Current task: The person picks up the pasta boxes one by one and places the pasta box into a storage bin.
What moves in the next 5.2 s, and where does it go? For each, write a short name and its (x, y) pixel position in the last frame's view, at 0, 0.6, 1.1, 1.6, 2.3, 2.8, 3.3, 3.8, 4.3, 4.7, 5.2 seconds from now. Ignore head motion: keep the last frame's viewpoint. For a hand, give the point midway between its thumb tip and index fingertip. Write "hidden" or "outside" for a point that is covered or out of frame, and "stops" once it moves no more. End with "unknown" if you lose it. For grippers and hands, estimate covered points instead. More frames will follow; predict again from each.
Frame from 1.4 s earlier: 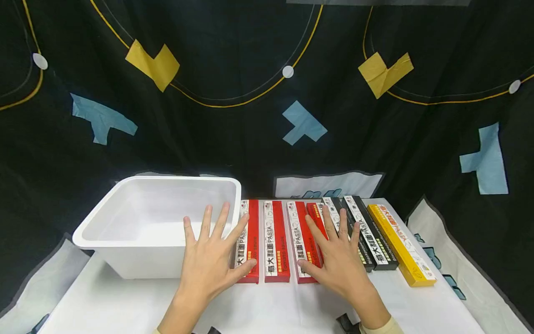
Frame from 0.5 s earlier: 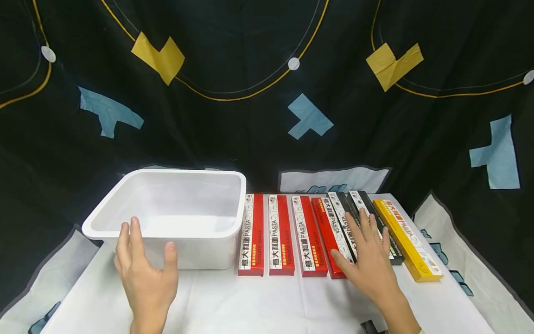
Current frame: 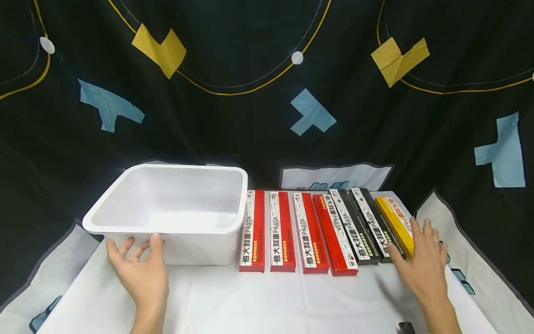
yellow pasta box: (399, 225) (404, 229) (403, 230) (409, 229) (384, 201) (326, 184) (261, 184) (202, 195) (188, 198) (187, 206) (184, 205)
left hand: (129, 234) (132, 230) (133, 230) stops
right hand: (392, 230) (407, 246) (408, 254) (420, 249) (397, 222) (343, 203) (283, 200) (230, 199) (211, 196) (204, 199) (200, 196)

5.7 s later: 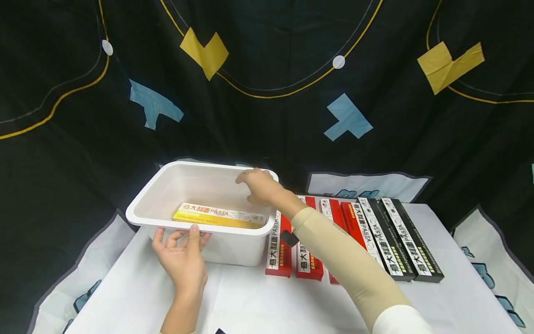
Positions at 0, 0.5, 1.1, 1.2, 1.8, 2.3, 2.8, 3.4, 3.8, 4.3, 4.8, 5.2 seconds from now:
black pasta box: (411, 238) (411, 238) (411, 238) (411, 238) (411, 238) (410, 232) (409, 231) (415, 230) (424, 232) (429, 217) (397, 198) (349, 188)
right hand: (237, 189) (261, 187) (320, 196) (331, 198) (408, 224) (411, 249) (413, 255) (422, 250) (435, 247) (440, 233) (413, 213) (370, 200)

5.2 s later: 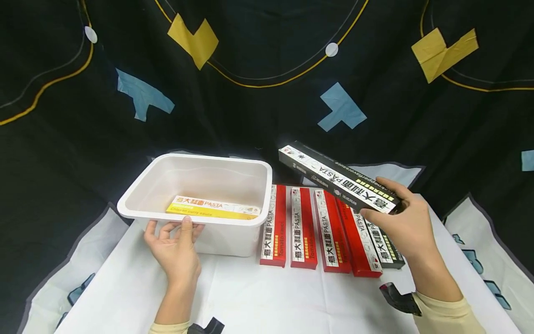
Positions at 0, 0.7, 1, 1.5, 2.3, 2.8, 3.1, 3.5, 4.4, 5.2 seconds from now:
black pasta box: (338, 178) (248, 193) (221, 202) (210, 206) (205, 208) hidden hidden hidden hidden hidden
black pasta box: (387, 247) (387, 247) (387, 247) (387, 247) (387, 247) (387, 247) (387, 247) (387, 247) (377, 220) (384, 221)
right hand: (362, 191) (275, 196) (249, 198) (221, 202) (215, 202) (242, 188) (273, 189) (322, 198) (380, 239) (390, 242)

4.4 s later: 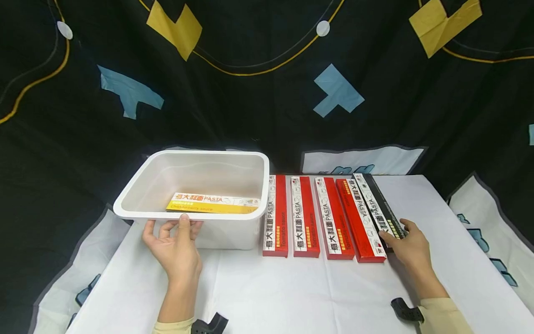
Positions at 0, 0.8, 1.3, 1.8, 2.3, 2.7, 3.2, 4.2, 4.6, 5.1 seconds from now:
black pasta box: (378, 208) (386, 208) (399, 205) (393, 180) (359, 159) (309, 154) (250, 168) (208, 186) (207, 186) (209, 199)
right hand: (383, 225) (393, 228) (412, 218) (411, 196) (381, 175) (336, 165) (280, 170) (228, 179) (229, 176) (245, 178)

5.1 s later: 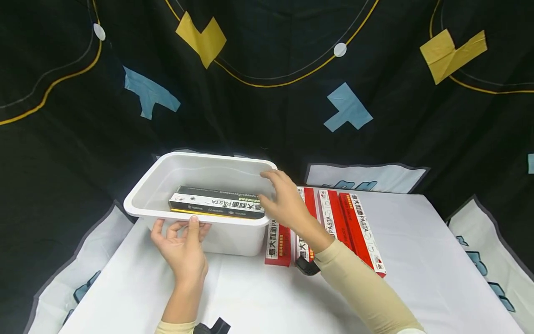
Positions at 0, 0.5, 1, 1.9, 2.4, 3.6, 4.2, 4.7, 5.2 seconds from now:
red pasta box: (361, 232) (361, 232) (361, 230) (361, 229) (377, 225) (362, 177) (278, 168) (227, 197) (220, 202)
right hand: (256, 184) (330, 206) (362, 245) (359, 250) (387, 236) (382, 195) (304, 182) (251, 194) (233, 198)

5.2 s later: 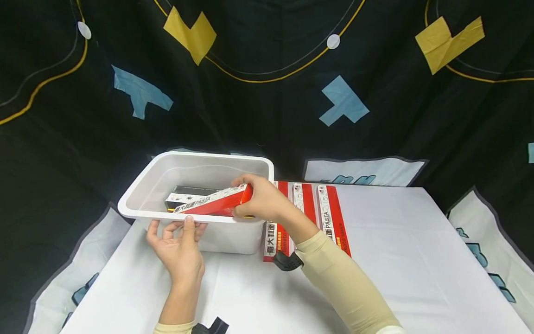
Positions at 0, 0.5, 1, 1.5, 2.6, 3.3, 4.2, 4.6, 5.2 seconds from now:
red pasta box: (332, 218) (332, 218) (332, 218) (332, 218) (337, 219) (351, 211) (315, 175) (264, 175) (223, 184)
right hand: (228, 197) (230, 198) (255, 191) (317, 208) (331, 240) (354, 222) (336, 187) (289, 180) (242, 181)

